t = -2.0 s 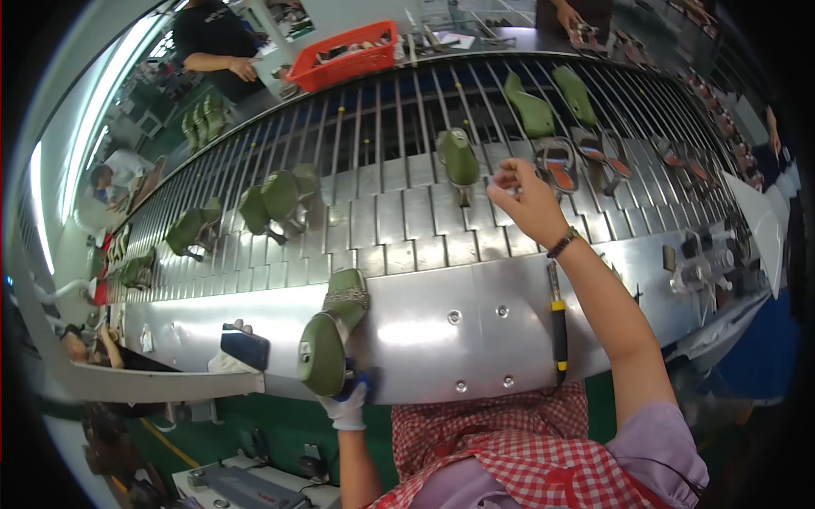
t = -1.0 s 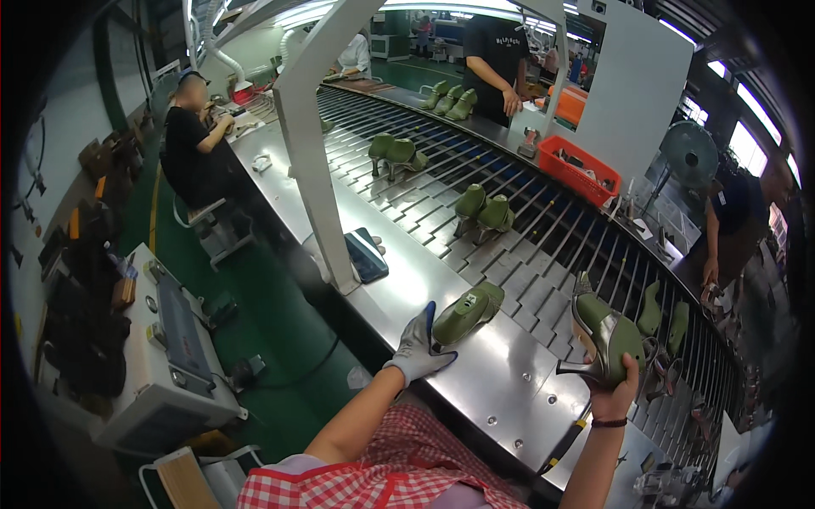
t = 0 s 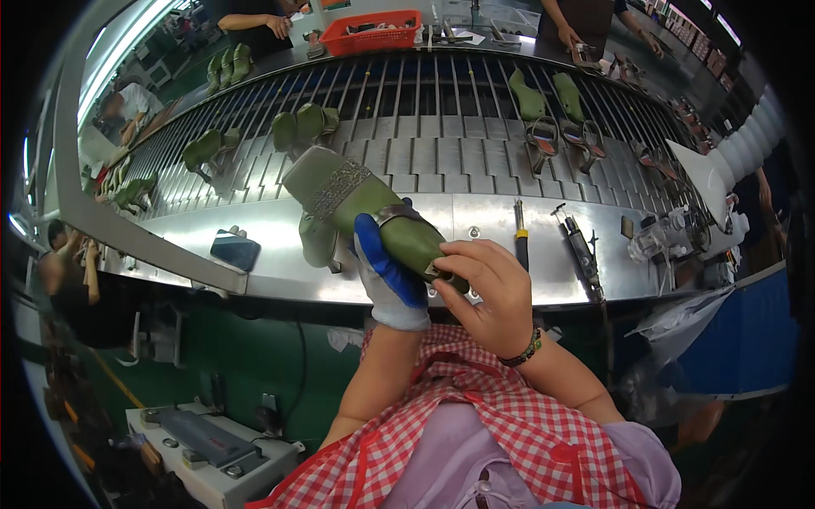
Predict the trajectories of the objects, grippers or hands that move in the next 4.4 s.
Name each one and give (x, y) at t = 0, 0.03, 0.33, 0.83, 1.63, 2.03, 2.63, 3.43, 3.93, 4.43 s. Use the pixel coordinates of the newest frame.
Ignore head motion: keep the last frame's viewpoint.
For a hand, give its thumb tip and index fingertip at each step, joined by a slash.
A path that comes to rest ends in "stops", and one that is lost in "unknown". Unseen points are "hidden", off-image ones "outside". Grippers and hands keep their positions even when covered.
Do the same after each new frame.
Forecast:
metallic high-heeled sandal with glitter strap: (357, 204) (354, 204) (343, 212) (311, 227) (320, 211) (326, 203) (424, 287) (429, 287) (421, 289) (376, 277)
green plastic shoe last: (376, 214) (373, 213) (361, 219) (339, 229) (347, 219) (349, 218) (393, 311) (400, 311) (394, 317) (371, 277)
left hand: (354, 221)/(385, 203) (354, 222)/(382, 205) (356, 231)/(363, 214) (367, 254)/(334, 233) (378, 232)/(335, 221) (343, 232)/(345, 206) (361, 276)/(448, 258) (372, 276)/(451, 259) (368, 277)/(455, 263) (316, 274)/(387, 228)
right hand: (442, 284)/(446, 261) (442, 282)/(446, 261) (436, 279)/(445, 265) (441, 264)/(446, 256) (455, 262)/(458, 256) (467, 259)/(459, 260) (458, 233)/(457, 220) (456, 255)/(465, 239) (443, 284)/(427, 245) (453, 292)/(448, 230)

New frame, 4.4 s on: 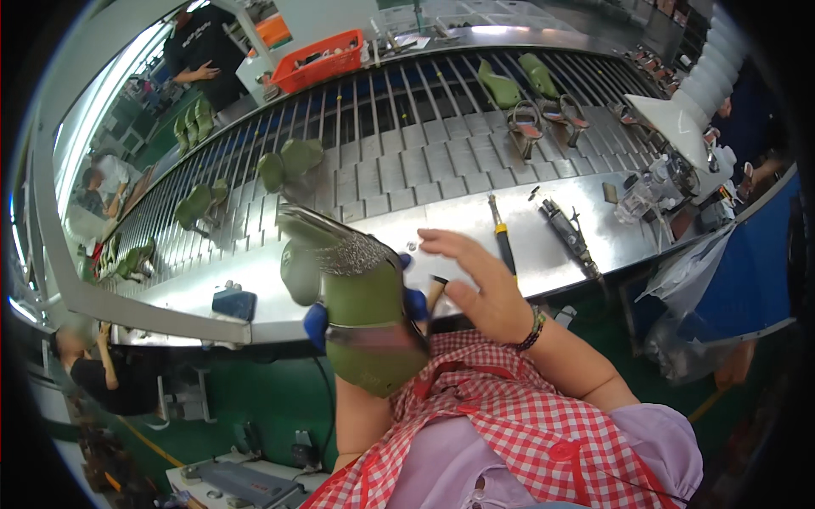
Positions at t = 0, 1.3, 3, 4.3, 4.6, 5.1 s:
metallic high-heeled sandal with glitter strap: (369, 299) (393, 225) (293, 138) (372, 203) (370, 207) (402, 174)
green plastic shoe last: (364, 300) (425, 219) (424, 290) (399, 94) stops
left hand: (315, 307)/(370, 253) (347, 229)/(358, 260) (270, 169)/(295, 147) (345, 253)/(367, 273) (352, 261)/(372, 272) (305, 281)/(282, 257)
right hand: (440, 298)/(425, 242) (438, 289)/(441, 243) (457, 325)/(435, 319) (415, 287)/(382, 265) (418, 286)/(379, 270) (431, 210)/(417, 202)

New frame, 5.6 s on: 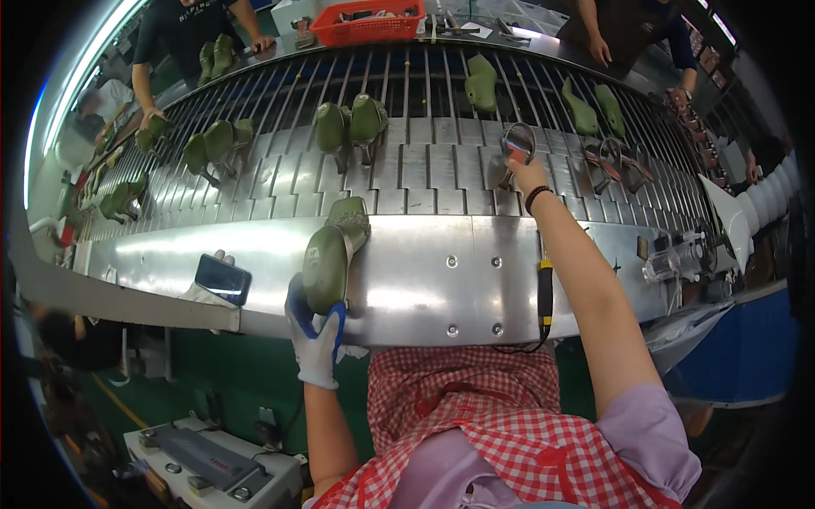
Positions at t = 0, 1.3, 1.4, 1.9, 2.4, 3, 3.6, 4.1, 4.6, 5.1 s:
metallic high-heeled sandal with glitter strap: (344, 235) (380, 283) (377, 282) (370, 280) (363, 278) (354, 273) (364, 296) (357, 297) (339, 275) (363, 282)
green plastic shoe last: (331, 257) (389, 303) (388, 305) (376, 302) (367, 301) (353, 292) (345, 283) (337, 283) (319, 286) (383, 282)
left hand: (337, 308)/(299, 278) (399, 345)/(378, 294) (397, 345)/(376, 293) (387, 347)/(366, 291) (379, 343)/(352, 286) (360, 332)/(328, 279) (292, 339)/(329, 311) (283, 347)/(322, 321) (308, 347)/(308, 299) (311, 314)/(305, 292)
right hand: (511, 160)/(524, 155) (425, 310)/(429, 303) (425, 312)/(425, 303) (407, 304)/(406, 296) (404, 306)/(400, 297) (418, 254)/(413, 262) (428, 244)/(430, 235) (421, 281)/(406, 227) (403, 319)/(392, 282) (394, 326)/(387, 303)

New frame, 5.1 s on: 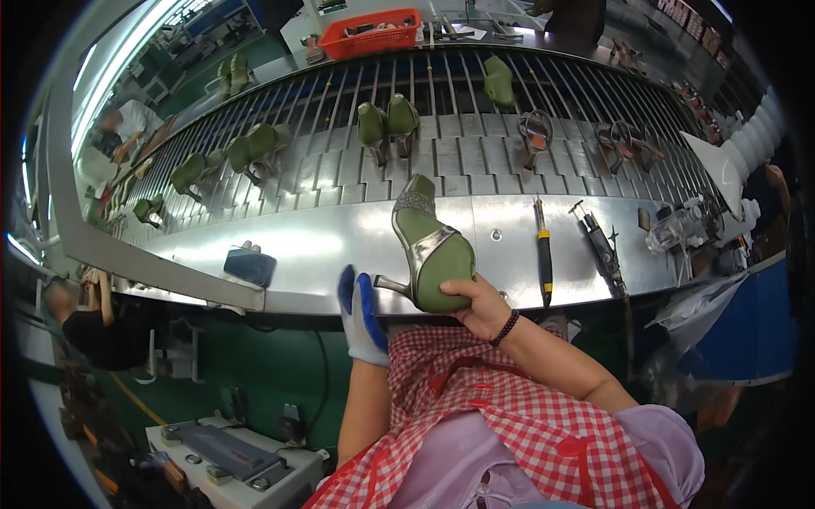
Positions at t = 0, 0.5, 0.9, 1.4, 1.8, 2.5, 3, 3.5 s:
metallic high-heeled sandal with glitter strap: (418, 248) (403, 243) (406, 241) (401, 254) (383, 247) (407, 234) (425, 226) (422, 213)
green plastic shoe last: (433, 249) (419, 238) (422, 235) (419, 248) (406, 257) (419, 247) (435, 254) (436, 237)
left hand: (370, 281)/(362, 265) (346, 257)/(358, 271) (346, 252)/(355, 271) (329, 266)/(332, 258) (369, 289)/(360, 267) (358, 245)/(397, 230) (367, 244)/(368, 243) (353, 210)/(356, 227)
right hand: (445, 285)/(435, 270) (436, 295)/(431, 271) (439, 300)/(439, 264) (435, 325)/(437, 268) (422, 348)/(406, 305) (435, 337)/(413, 287) (440, 326)/(420, 301) (449, 317)/(425, 295)

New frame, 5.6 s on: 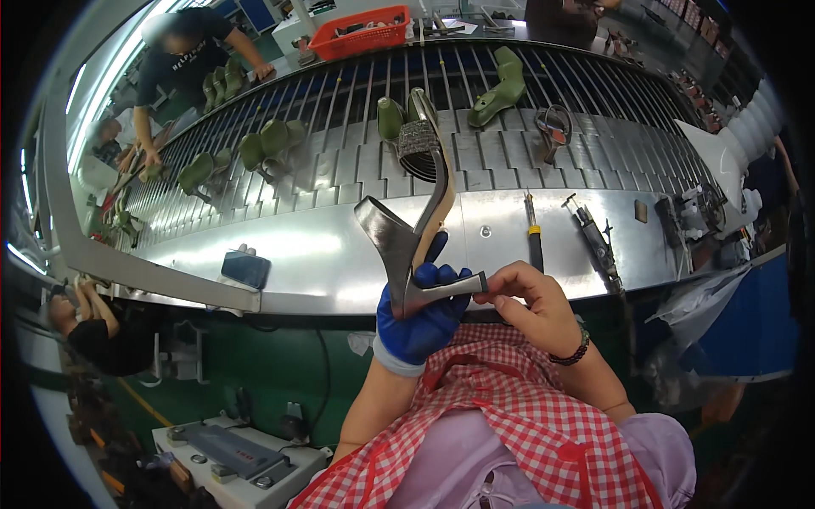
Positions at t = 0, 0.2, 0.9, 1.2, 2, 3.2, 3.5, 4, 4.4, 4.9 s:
metallic high-heeled sandal with glitter strap: (418, 223) (416, 227) (387, 260) (386, 257) (398, 264) (386, 270) (367, 268) (331, 261) (361, 263) (363, 259)
yellow and black soldering iron: (534, 237) (534, 237) (533, 243) (554, 224) (510, 291) (487, 305) (462, 336) (493, 346) (489, 253) (477, 266)
left hand: (398, 274)/(437, 242) (388, 285)/(432, 246) (379, 311)/(404, 269) (381, 321)/(407, 271) (442, 332)/(426, 297) (397, 337)/(409, 296) (421, 331)/(405, 290) (353, 317)/(357, 277) (346, 299)/(334, 283) (346, 302)/(334, 285)
right hand: (499, 301)/(491, 290) (498, 302)/(490, 293) (543, 266)/(530, 259) (559, 256)/(567, 238) (538, 339)/(531, 306) (515, 355)/(513, 323) (496, 374)/(489, 350) (544, 383)/(529, 348) (497, 274)/(484, 257) (496, 283)/(475, 268)

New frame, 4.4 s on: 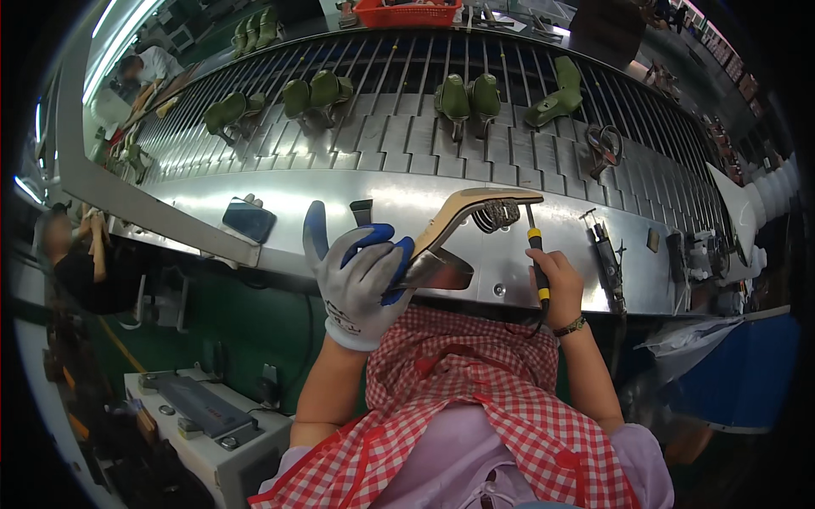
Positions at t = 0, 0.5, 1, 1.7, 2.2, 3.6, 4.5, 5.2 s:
metallic high-heeled sandal with glitter strap: (446, 232) (449, 228) (483, 187) (574, 149) (590, 141) stops
yellow and black soldering iron: (536, 248) (516, 259) (518, 243) (518, 243) (518, 243) (518, 243) (518, 243) hidden
high-heeled sandal on green last: (452, 101) (452, 101) (452, 101) (452, 101) (456, 98) (374, 173) (329, 205) (384, 265)
left hand: (412, 266)/(407, 247) (410, 270)/(407, 249) (435, 230)/(434, 214) (436, 187)/(424, 159) (467, 123)/(439, 100) (339, 168)/(394, 144) (300, 217)/(334, 170) (356, 227)/(448, 229)
right hand: (539, 270)/(533, 251) (529, 278)/(513, 260) (482, 291)/(486, 254) (583, 150)/(579, 154) (514, 132)/(521, 127) (430, 255)/(434, 202) (418, 284)/(432, 270) (473, 211)/(465, 214)

